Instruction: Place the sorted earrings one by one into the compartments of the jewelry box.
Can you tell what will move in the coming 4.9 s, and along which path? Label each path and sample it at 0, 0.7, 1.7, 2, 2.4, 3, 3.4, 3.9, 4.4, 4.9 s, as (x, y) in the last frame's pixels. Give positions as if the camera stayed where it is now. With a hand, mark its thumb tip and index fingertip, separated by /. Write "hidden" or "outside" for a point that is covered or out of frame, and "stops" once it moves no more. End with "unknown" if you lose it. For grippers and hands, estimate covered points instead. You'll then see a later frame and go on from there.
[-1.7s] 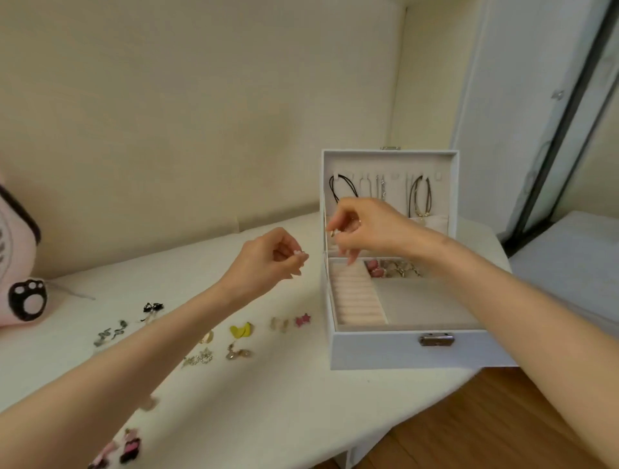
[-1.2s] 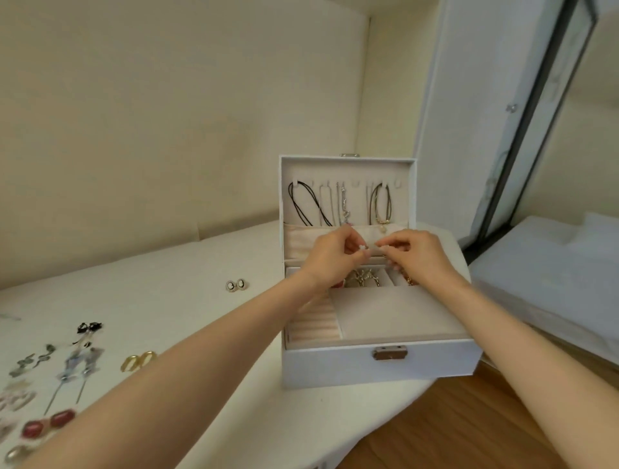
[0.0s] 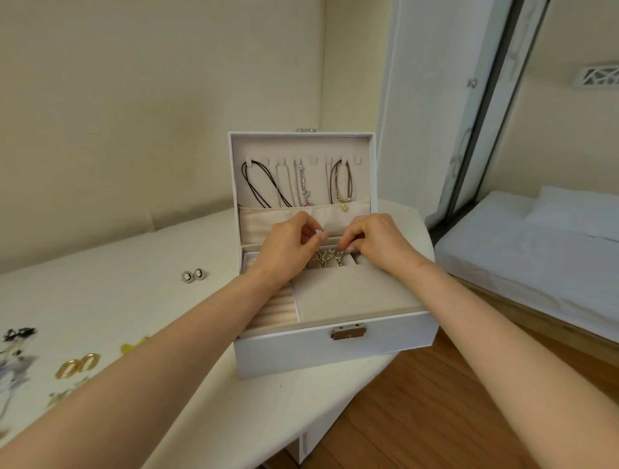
pearl and gold earring: (320, 233) (328, 237) (335, 235) (336, 236) (348, 247) (348, 258) stops
black and white oval earring: (188, 277) (188, 277) (188, 277) (188, 277) (188, 277) (188, 277) (188, 277) (188, 277) (179, 268) (169, 258)
black and white oval earring: (199, 274) (199, 274) (199, 274) (199, 274) (199, 274) (199, 274) (199, 274) (199, 274) (194, 266) (188, 256)
left hand: (326, 231)/(320, 230) (334, 242)/(326, 236) (333, 240)/(329, 232) (336, 242)/(327, 232) (324, 235)/(324, 229) (321, 230)/(324, 230) (320, 222)/(326, 220) (192, 211)/(197, 204) (197, 277)/(191, 269) (181, 262)/(181, 262)
right hand: (351, 251)/(339, 248) (360, 229)/(343, 223) (338, 242)/(336, 234) (342, 241)/(338, 235) (352, 253)/(348, 245) (359, 256)/(348, 254) (351, 250)/(343, 247) (281, 218)/(274, 211) (196, 267)/(194, 262) (204, 257)/(193, 251)

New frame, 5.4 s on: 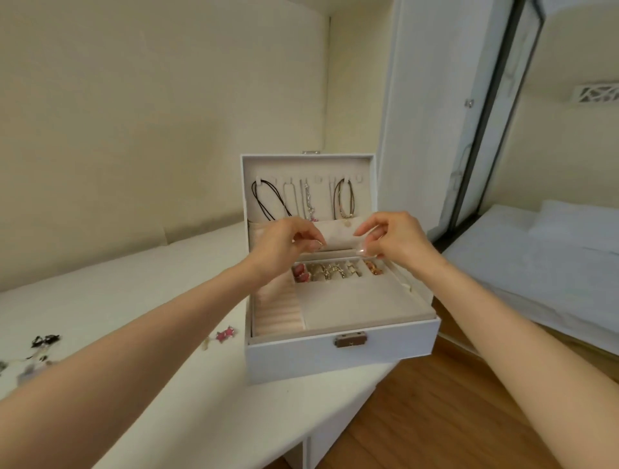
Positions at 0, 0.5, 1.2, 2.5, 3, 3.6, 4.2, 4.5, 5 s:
black and white oval earring: (320, 246) (360, 260) (359, 268) (358, 269) (358, 269) (358, 269) hidden hidden hidden
black and white oval earring: (363, 248) (380, 252) (366, 269) (363, 273) (363, 273) (363, 273) hidden hidden hidden
pink star earring: (221, 337) (221, 337) (221, 337) (221, 337) (221, 337) (219, 334) (258, 268) (273, 273) (272, 268)
pink star earring: (230, 333) (230, 333) (230, 333) (230, 333) (230, 333) (227, 332) (280, 264) stops
left hand: (318, 245)/(323, 243) (352, 252)/(362, 255) (355, 259)/(365, 258) (244, 269)/(228, 271) (170, 321)/(165, 317) (234, 327)/(222, 324) (264, 267)/(258, 259) (275, 259)/(265, 247) (263, 254)/(257, 247)
right hand: (362, 254)/(357, 239) (385, 253)/(383, 242) (364, 273)/(370, 260) (349, 255)/(346, 257) (209, 307)/(196, 305) (222, 315)/(218, 316) (278, 269)/(276, 264) stops

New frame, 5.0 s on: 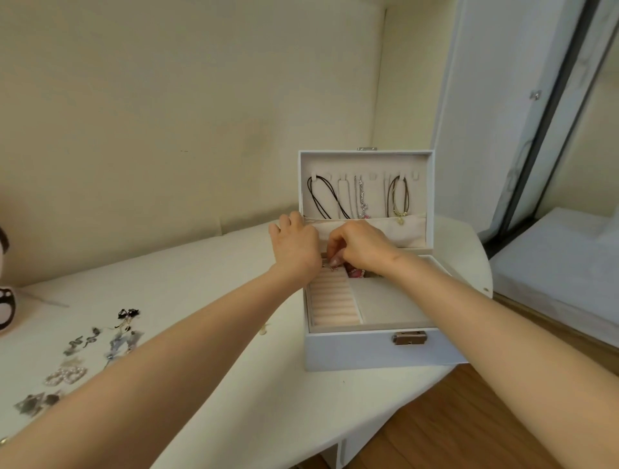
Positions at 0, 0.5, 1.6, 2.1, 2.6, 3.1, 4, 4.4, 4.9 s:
pink star earring: (324, 262) (327, 263) hidden (322, 262) (325, 246) (326, 258) (321, 263) stops
left hand: (315, 248)/(310, 241) (329, 252)/(319, 248) (303, 242)/(308, 232) (319, 250)/(323, 248) (325, 242)/(321, 233) (328, 251)/(319, 251) (317, 254)/(318, 255) (317, 246)/(329, 247) (317, 258)/(329, 263)
right hand: (329, 265)/(326, 259) (329, 264)/(333, 266) (319, 253)/(321, 256) (330, 271)/(325, 260) (334, 264)/(330, 262) (330, 273)/(328, 266) (332, 261)/(331, 258) (338, 257)/(331, 260) (336, 262)/(327, 265)

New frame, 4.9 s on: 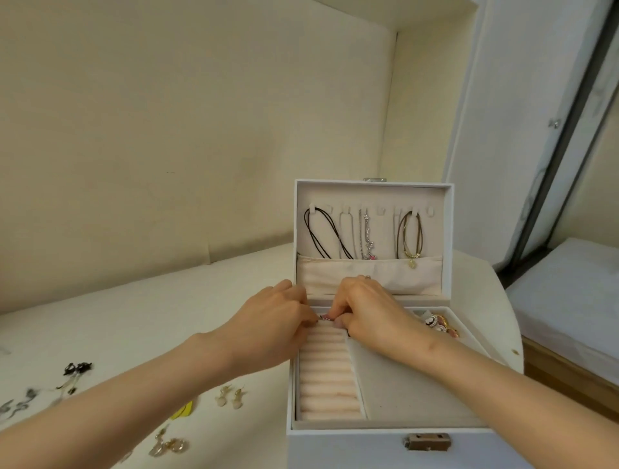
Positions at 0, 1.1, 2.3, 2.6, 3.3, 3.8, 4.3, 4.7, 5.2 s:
small cream and gold earring: (223, 396) (223, 396) (218, 378) (251, 346) (317, 327) (316, 324) (317, 326) (315, 327) (313, 321)
small cream and gold earring: (238, 397) (238, 397) (228, 372) (275, 325) (330, 328) (334, 328) (334, 329) (331, 328) (324, 320)
left hand: (309, 314)/(326, 313) (267, 301)/(274, 285) (225, 366)/(220, 370) (264, 335)/(256, 333) (332, 312)/(324, 304) (318, 301)/(324, 301) (322, 304)/(324, 304) (321, 309)/(329, 309) (319, 307)/(323, 301)
right hand: (335, 312)/(323, 314) (285, 307)/(266, 296) (229, 369)/(230, 362) (283, 317)/(283, 311) (330, 330)/(330, 323) (334, 316)/(325, 322) (329, 317)/(321, 315) (325, 313)/(328, 307) (335, 309)/(321, 312)

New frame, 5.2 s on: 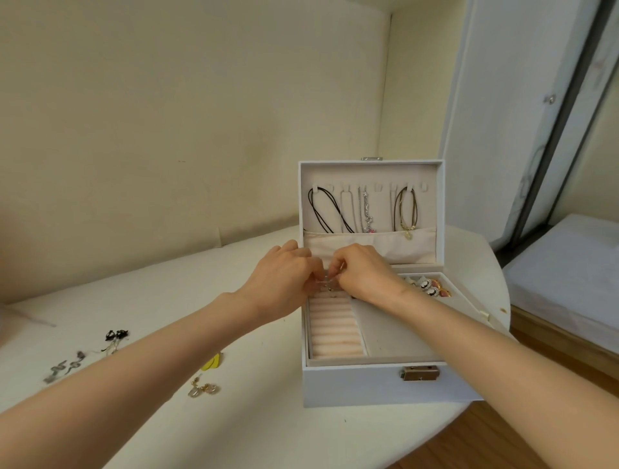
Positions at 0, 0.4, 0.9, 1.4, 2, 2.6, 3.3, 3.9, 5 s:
yellow petal earring: (207, 365) (207, 365) (207, 365) (207, 365) (207, 365) (235, 342) (274, 311) (328, 291) (327, 296)
yellow petal earring: (216, 361) (216, 361) (216, 361) (216, 361) (216, 361) (251, 330) (297, 289) (338, 290) (336, 297)
left hand: (325, 275)/(328, 270) (311, 280)/(320, 286) (316, 279)/(326, 278) (314, 283)/(324, 282) (260, 288)/(268, 280) (216, 363)/(204, 351) (279, 320)/(264, 309) (329, 283)/(317, 280) (318, 300)/(315, 302)
right hand: (339, 277)/(327, 280) (339, 285)/(323, 285) (334, 286)/(324, 282) (336, 286)/(322, 285) (300, 266)/(285, 261) (211, 362)/(214, 349) (304, 285)/(296, 289) (339, 294)/(336, 290) (342, 294)/(345, 299)

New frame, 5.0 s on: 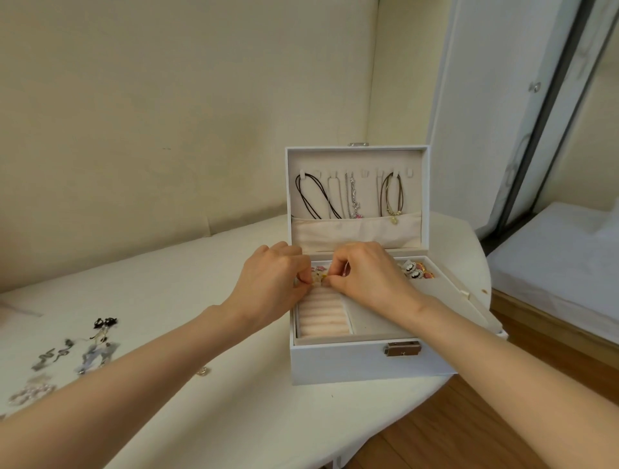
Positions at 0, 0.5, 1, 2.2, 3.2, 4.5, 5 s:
yellow petal earring: (314, 279) (314, 286) (315, 289) (313, 283) (312, 286) (311, 289) (302, 288)
yellow petal earring: (323, 280) (323, 284) (323, 288) (320, 285) (321, 285) (325, 286) (311, 286)
left hand: (306, 284)/(303, 286) (313, 279)/(322, 279) (320, 278)/(320, 277) (319, 272)/(312, 268) (306, 275)/(324, 274) (270, 284)/(317, 270) (257, 276)/(275, 261)
right hand: (330, 278)/(332, 282) (322, 275)/(321, 274) (324, 291)/(317, 286) (318, 284)/(319, 280) (325, 280)/(317, 286) (363, 274)/(321, 276) (315, 275)/(283, 270)

